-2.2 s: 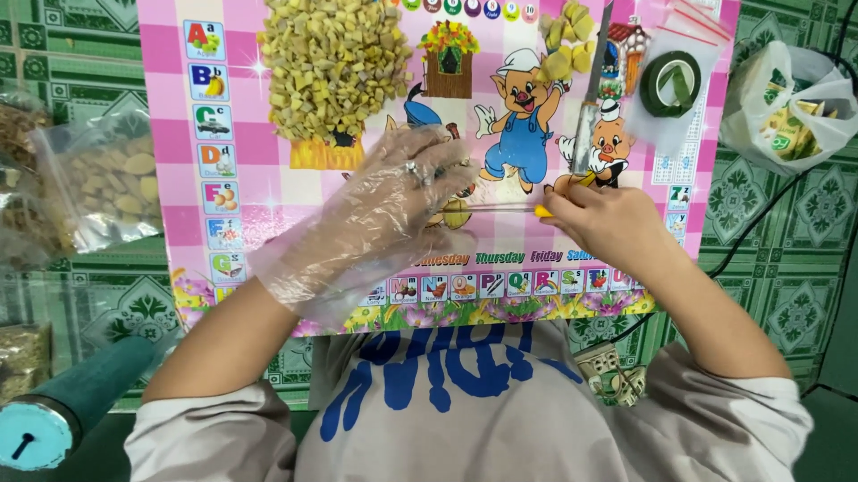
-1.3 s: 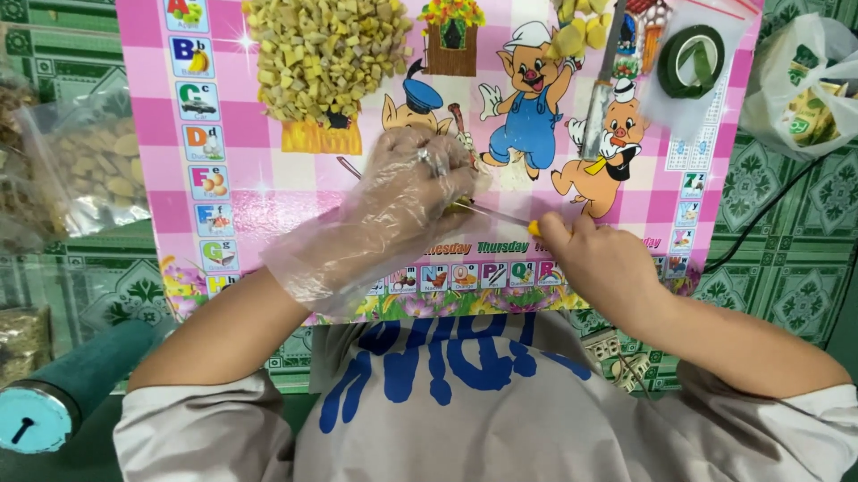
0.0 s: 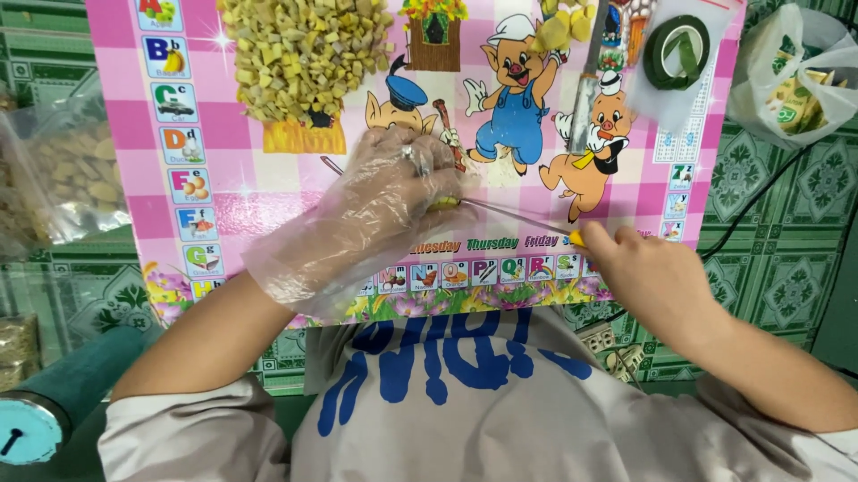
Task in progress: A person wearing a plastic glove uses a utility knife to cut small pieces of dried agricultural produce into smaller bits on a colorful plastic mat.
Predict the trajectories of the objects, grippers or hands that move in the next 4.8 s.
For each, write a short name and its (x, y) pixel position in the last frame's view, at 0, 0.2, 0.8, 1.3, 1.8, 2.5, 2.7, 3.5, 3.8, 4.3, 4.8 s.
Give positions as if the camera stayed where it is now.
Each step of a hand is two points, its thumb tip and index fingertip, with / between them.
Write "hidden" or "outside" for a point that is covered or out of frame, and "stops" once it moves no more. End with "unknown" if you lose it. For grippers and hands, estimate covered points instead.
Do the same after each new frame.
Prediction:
yellow-handled knife: (552, 229) (564, 232) (524, 219) (517, 218) (522, 225) (587, 232) (622, 217) (647, 57) (699, 31) (693, 27) (691, 23)
left hand: (467, 221)/(468, 183) (458, 244)/(466, 171) (449, 241)/(462, 175) (460, 233)/(467, 175) (452, 215)/(458, 194) (449, 258)/(466, 186) (458, 240)/(475, 157) (427, 164)/(445, 146) (383, 4)/(403, 50) outside (390, 59)/(401, 9)
right hand: (596, 247)/(606, 231) (604, 252)/(616, 231) (569, 226)/(572, 216) (554, 230)/(562, 220) (552, 235)/(564, 232) (622, 255)/(634, 232) (655, 237)/(673, 224) (660, 99)/(665, 86) (690, 80)/(696, 84) (689, 77)/(691, 77) (687, 71)/(690, 72)

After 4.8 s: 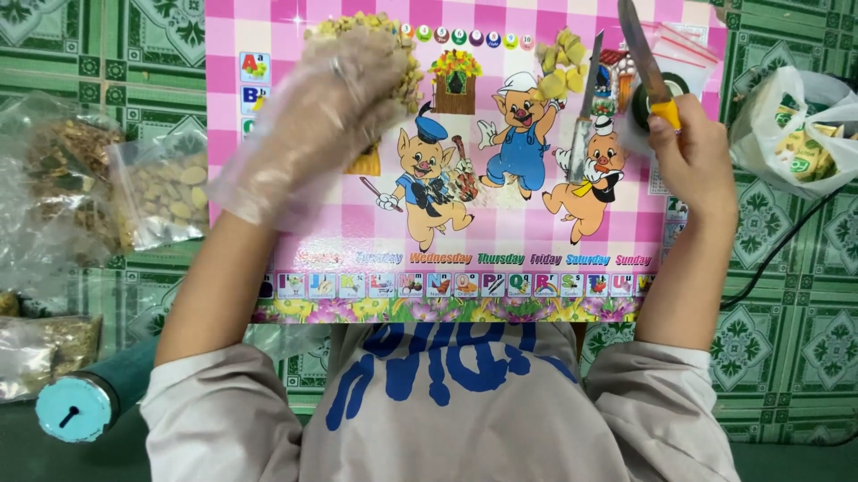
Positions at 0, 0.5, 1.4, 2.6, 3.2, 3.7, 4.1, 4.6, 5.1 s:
yellow-handled knife: (654, 83) (653, 80) (654, 78) (594, 184) (552, 255) (595, 232) (557, 236) (539, 242) (529, 246)
yellow dried produce slice: hidden hidden hidden (478, 213) (449, 222) (465, 225) (465, 225) (473, 219) (486, 220)
left hand: (401, 103)/(409, 71) (418, 155)/(422, 90) (538, 81)/(557, 66) (463, 248)/(487, 183) (444, 258)/(470, 191) (450, 259)/(455, 201) (454, 271)/(461, 189) (468, 273)/(477, 189) (490, 242)/(497, 203)
right hand: (657, 120)/(660, 120) (657, 119)/(658, 118) (655, 115)/(659, 118) (610, 204)/(620, 182) (583, 264)/(581, 243) (620, 247)/(625, 233) (585, 251)/(589, 240) (559, 251)/(570, 245) (551, 253)/(563, 246)

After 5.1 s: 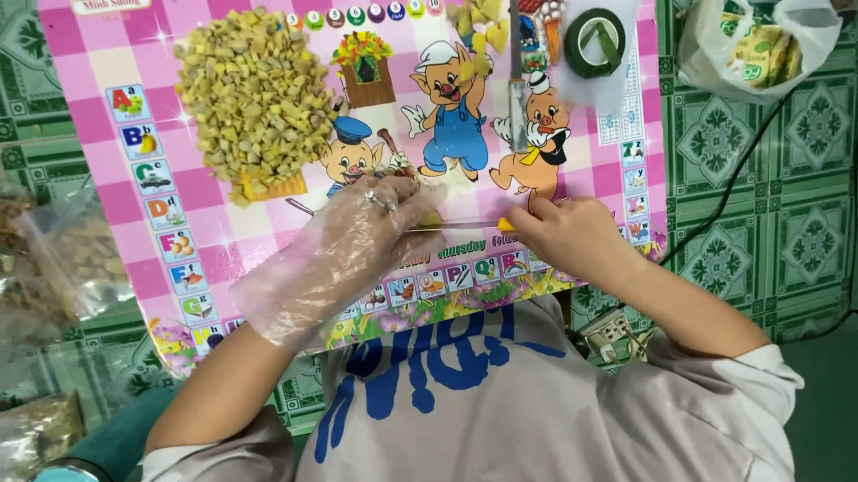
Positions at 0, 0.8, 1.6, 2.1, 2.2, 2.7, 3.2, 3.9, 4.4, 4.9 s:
yellow-handled knife: (488, 224) (491, 225) (486, 231) (504, 228) (516, 225) (529, 227) (515, 225) (507, 222) (518, 217) (516, 218)
yellow dried produce slice: (429, 220) (410, 224) (408, 227) hidden hidden hidden (383, 226) (376, 228) hidden hidden
left hand: (437, 243)/(436, 199) (420, 258)/(412, 203) (412, 244)/(404, 212) (409, 243)/(403, 218) (406, 242)/(400, 210) (408, 235)/(397, 207) (381, 239)/(383, 194) (382, 238)/(382, 208) (381, 237)/(405, 207) (405, 248)/(399, 197)
right hand: (512, 226)/(522, 216) (514, 227)/(523, 217) (510, 241)/(522, 229) (528, 243)/(531, 216) (544, 244)/(550, 214) (562, 241)/(573, 224) (543, 236)/(563, 226) (538, 234)/(537, 209) (548, 226)/(571, 221) (545, 230)/(560, 217)

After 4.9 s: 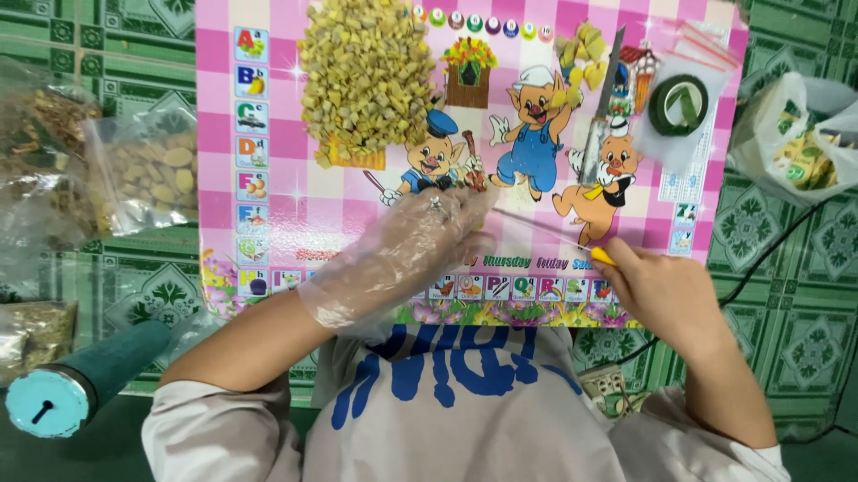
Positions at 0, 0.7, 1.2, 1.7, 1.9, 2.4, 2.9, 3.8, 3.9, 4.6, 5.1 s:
yellow-handled knife: (576, 242) (567, 236) (564, 238) (554, 243) (557, 240) (553, 262) (566, 257) (558, 258) (558, 257) (526, 261) (586, 247)
yellow dried produce slice: hidden hidden (471, 224) (476, 222) (478, 225) (469, 224) (477, 220) (474, 220) (474, 220) (467, 214) (468, 200)
left hand: (485, 240)/(500, 191) (491, 246)/(482, 224) (479, 247)/(473, 220) (499, 247)/(480, 196) (499, 244)/(478, 192) (475, 246)/(473, 199) (483, 237)/(475, 203) (488, 237)/(472, 199) (486, 241)/(475, 200) (464, 263)/(470, 175) (476, 216)/(480, 171)
right hand: (602, 259)/(620, 251) (594, 259)/(598, 249) (591, 257)/(598, 251) (574, 268)/(587, 263) (580, 267)/(591, 261) (577, 285)/(588, 281) (591, 277)/(610, 277) (581, 276)/(604, 277) (582, 276)/(603, 274) (547, 281)/(562, 278) (603, 269)/(620, 267)

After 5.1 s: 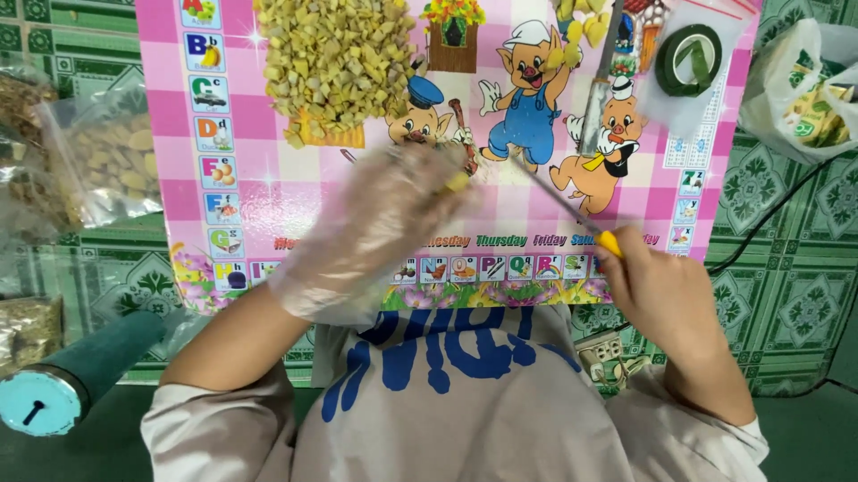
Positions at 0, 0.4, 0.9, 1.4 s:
yellow-handled knife: (587, 222) (546, 224) (522, 245) (512, 243)
yellow dried produce slice: (457, 181) (476, 173) stops
left hand: (467, 197)/(469, 147) (447, 219)/(442, 209) (465, 265)/(443, 162) (458, 246)/(469, 168)
right hand: (606, 246)/(623, 243) (572, 249)/(579, 236) (548, 267)/(553, 260) (531, 260)/(548, 247)

